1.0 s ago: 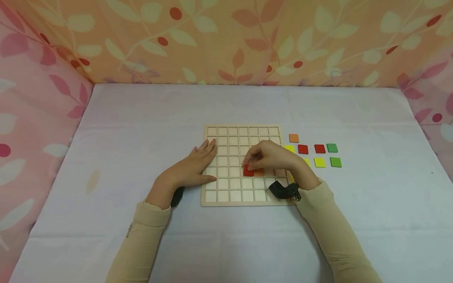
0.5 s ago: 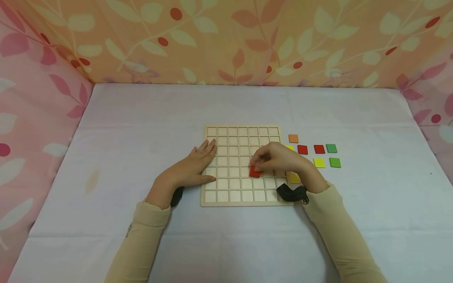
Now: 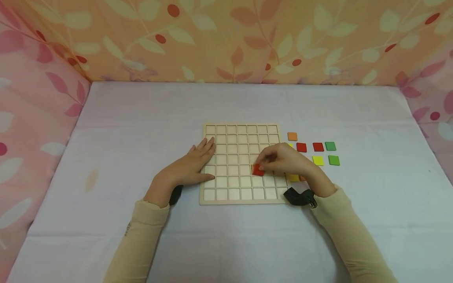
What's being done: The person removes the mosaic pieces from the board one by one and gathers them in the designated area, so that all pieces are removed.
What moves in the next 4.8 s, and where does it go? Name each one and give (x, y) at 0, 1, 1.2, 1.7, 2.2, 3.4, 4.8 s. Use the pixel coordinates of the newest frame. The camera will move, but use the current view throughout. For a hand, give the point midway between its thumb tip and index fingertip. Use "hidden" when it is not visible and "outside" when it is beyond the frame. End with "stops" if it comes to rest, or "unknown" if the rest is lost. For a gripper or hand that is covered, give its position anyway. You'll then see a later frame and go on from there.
red square mosaic tile: (258, 170) (288, 172) (291, 172) (298, 171) (306, 170) (321, 174) (321, 174)
right hand: (259, 168) (286, 171) (290, 171) (297, 169) (306, 168) (319, 170) (300, 166)

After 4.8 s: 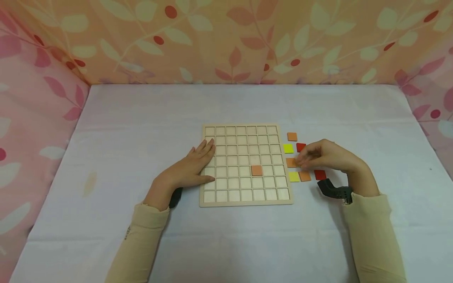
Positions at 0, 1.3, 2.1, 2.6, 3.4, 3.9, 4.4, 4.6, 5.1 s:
orange square mosaic tile: (257, 171) (257, 171) (257, 170) (257, 170) (258, 171) (265, 171) (276, 173) (281, 173) (287, 174)
right hand: (300, 167) (260, 169) (257, 172) (256, 169) (259, 170) (266, 170) (277, 171) (281, 172) (288, 172)

